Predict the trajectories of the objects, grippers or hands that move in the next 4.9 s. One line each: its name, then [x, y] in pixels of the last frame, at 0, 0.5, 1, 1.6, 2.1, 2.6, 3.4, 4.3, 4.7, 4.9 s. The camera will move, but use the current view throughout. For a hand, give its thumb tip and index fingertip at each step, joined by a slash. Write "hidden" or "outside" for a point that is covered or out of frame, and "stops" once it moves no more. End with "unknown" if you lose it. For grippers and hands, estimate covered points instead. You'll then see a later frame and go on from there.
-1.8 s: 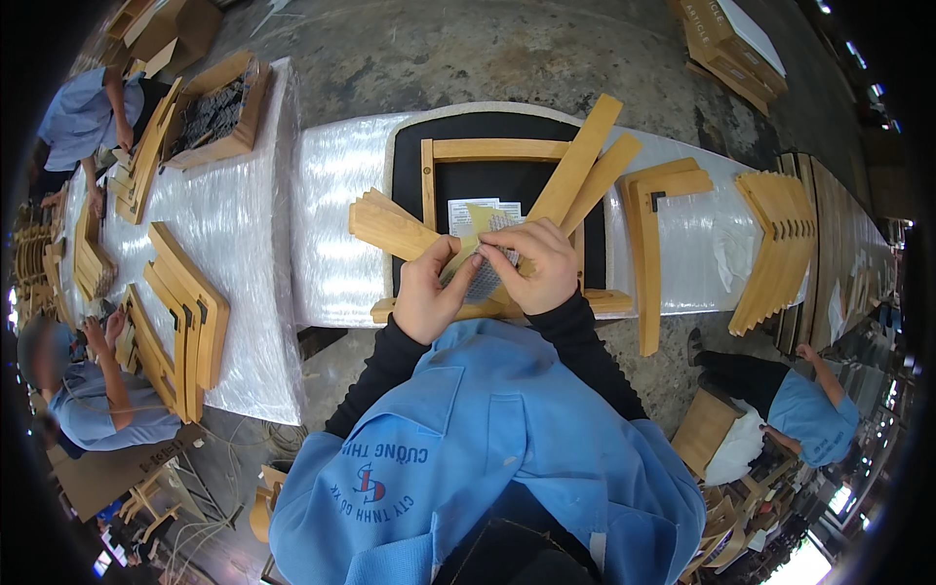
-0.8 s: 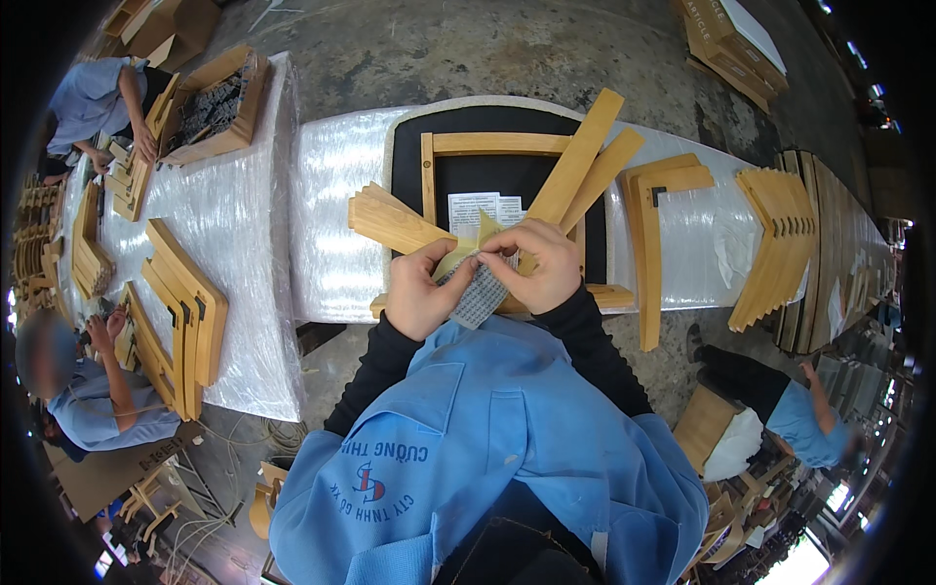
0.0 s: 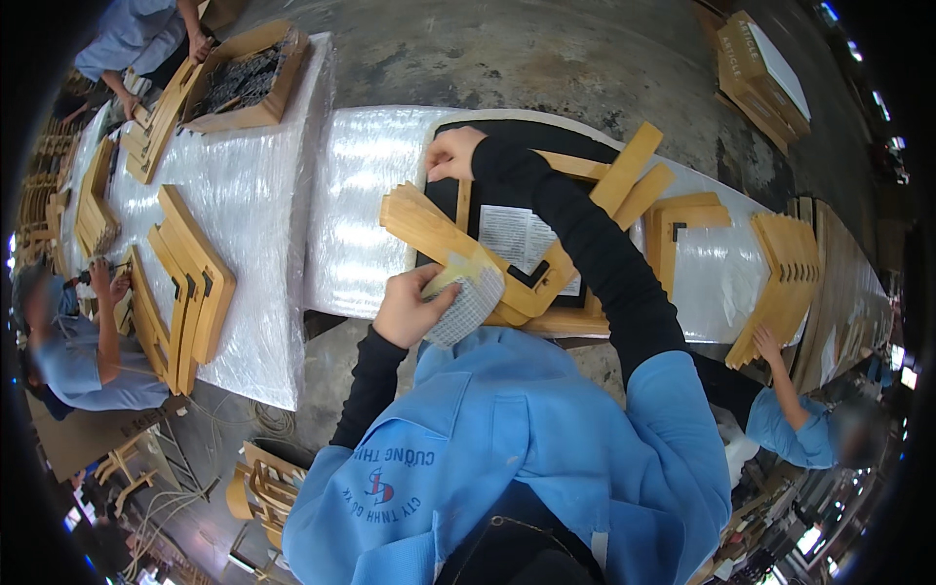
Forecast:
yellow-backed sheet of small stickers: [465, 297] [449, 299] [441, 300] [424, 294] [387, 244] [434, 231] [457, 216] [444, 229] [454, 235] [432, 237]
pair of L-shaped wooden chair legs: [526, 292] [526, 292] [526, 292] [526, 292] [540, 286] [674, 183] [653, 225] [679, 228] [668, 225] [671, 229]
left hand: [456, 286]/[453, 277] [442, 296]/[441, 287] [436, 294]/[435, 286] [412, 287]/[412, 281] [363, 240]/[364, 234] [404, 224]/[404, 222] [432, 209]/[429, 205] [424, 223]/[420, 218] [434, 234]/[428, 227] [411, 232]/[403, 226]
right hand: [430, 178]/[431, 169] [391, 207]/[384, 210] [398, 206]/[387, 207] [553, 235]/[534, 213] [590, 287]/[584, 258] [644, 221]/[670, 210] [625, 251]/[649, 241] [658, 255]/[676, 246] [639, 262]/[659, 249] [644, 259]/[666, 243]

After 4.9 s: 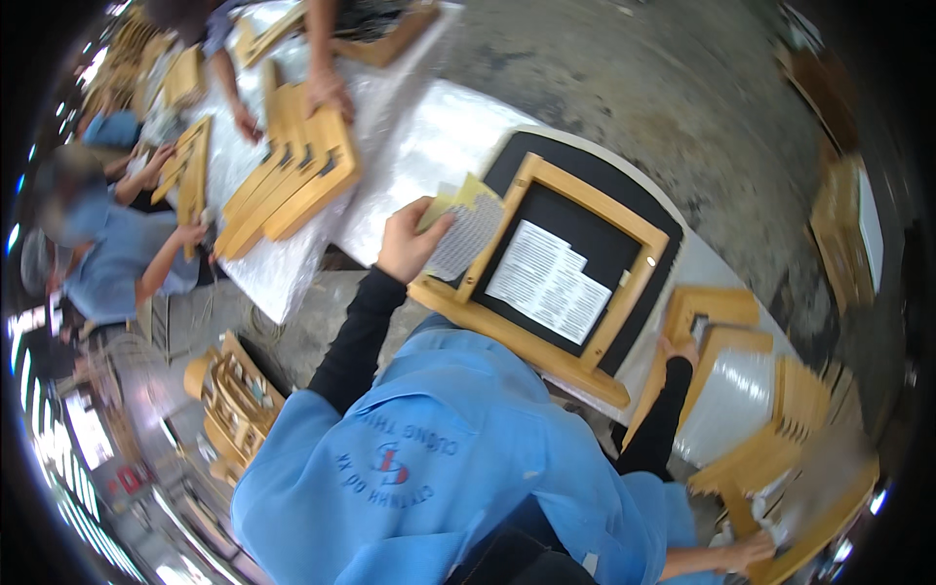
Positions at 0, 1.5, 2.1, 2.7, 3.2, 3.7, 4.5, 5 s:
yellow-backed sheet of small stickers: [462, 227] hidden [412, 206] [412, 206] hidden hidden hidden hidden
pair of L-shaped wooden chair legs: [333, 164] [369, 274] [624, 301] [577, 304] [474, 245] [564, 273] [532, 217] [522, 214]
thin hand tool with taped handle: [619, 288] hidden hidden hidden hidden hidden [547, 325] [560, 331]
left hand: [447, 215]/[443, 207] [338, 295]/[342, 259] [546, 285]/[554, 216] [586, 354]/[626, 294] [421, 247]/[438, 179] [539, 312]/[548, 265] [496, 258]/[499, 217] [496, 263]/[504, 225]
right hand: [661, 342]/[690, 337] [428, 235]/[431, 188] [727, 277]/[783, 301] [622, 245]/[685, 186] [608, 293]/[636, 272] [599, 298]/[605, 294] [543, 333]/[558, 333] [552, 320]/[554, 323]

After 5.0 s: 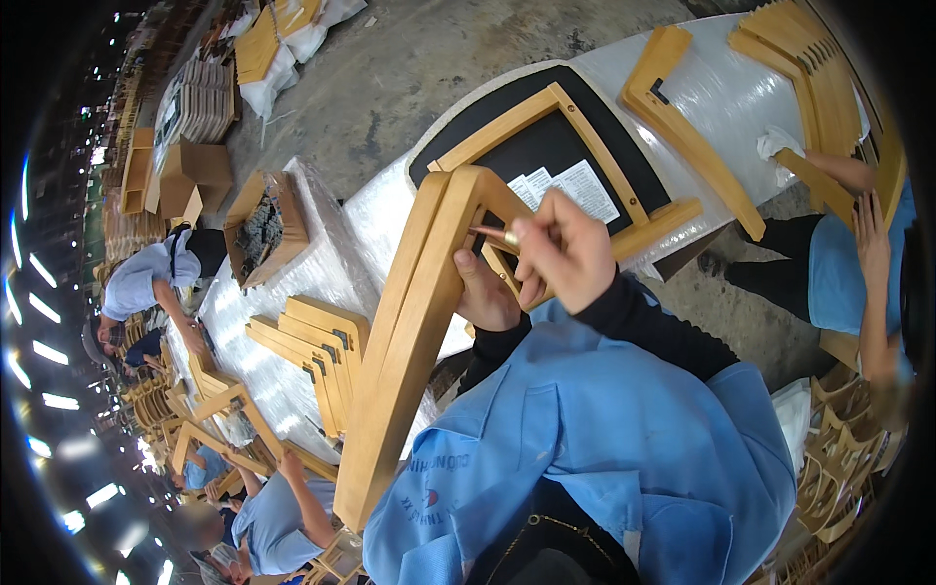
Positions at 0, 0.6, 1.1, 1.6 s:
pair of L-shaped wooden chair legs: [459, 205] [483, 191] [491, 192] [500, 193]
thin hand tool with taped handle: [500, 234] [536, 239] [542, 235] [547, 238]
left hand: [454, 253]/[440, 227] [486, 240]/[462, 214] [499, 243]/[475, 217] [504, 243]/[479, 221]
right hand: [517, 235]/[527, 235] [552, 229]/[548, 238] [571, 229]/[573, 236] [557, 246]/[566, 246]

